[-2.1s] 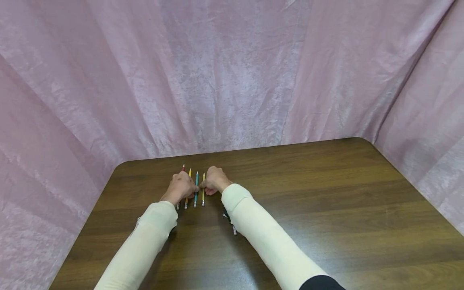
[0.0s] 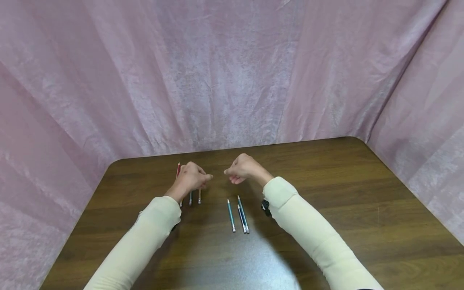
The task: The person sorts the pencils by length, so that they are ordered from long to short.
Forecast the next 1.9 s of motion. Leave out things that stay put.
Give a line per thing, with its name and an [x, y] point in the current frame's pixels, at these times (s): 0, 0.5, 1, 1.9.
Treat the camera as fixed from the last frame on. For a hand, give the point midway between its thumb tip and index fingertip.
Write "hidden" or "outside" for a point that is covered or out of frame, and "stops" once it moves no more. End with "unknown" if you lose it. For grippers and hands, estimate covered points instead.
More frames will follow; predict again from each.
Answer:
left hand: [209, 178] [214, 186] [221, 196] [236, 201]
right hand: [225, 174] [237, 181] [243, 189] [254, 196]

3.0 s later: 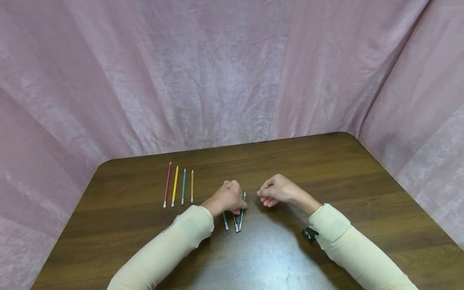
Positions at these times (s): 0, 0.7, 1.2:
teal pencil: [242, 211] [244, 210] [233, 202]
left hand: [242, 206] [245, 206] [232, 198]

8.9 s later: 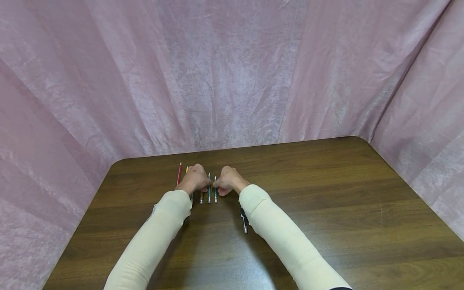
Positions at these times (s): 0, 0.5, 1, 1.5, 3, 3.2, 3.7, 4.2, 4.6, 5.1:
dark navy pencil: [244, 223] [244, 223] [244, 223] [244, 223] [244, 223] [244, 223] [243, 220] [243, 219] [239, 212] [237, 202]
left hand: [206, 183] [207, 183] [207, 183] [209, 182] [208, 192] [208, 195] [204, 201] [202, 206] [201, 205] [198, 207]
right hand: [215, 187] [216, 187] [220, 185] [224, 186] [241, 207] [241, 211] [240, 215] [241, 215] [238, 208] [235, 199]

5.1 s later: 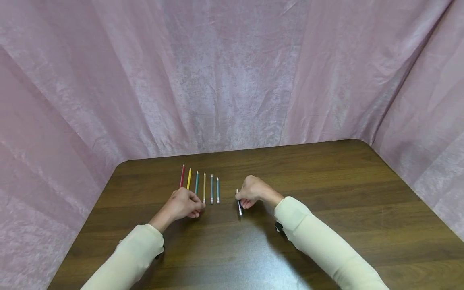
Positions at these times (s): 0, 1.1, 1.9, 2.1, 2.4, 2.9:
dark navy pencil: [239, 202] [228, 191] [226, 192] stops
right hand: [237, 200] [226, 188] [223, 187] stops

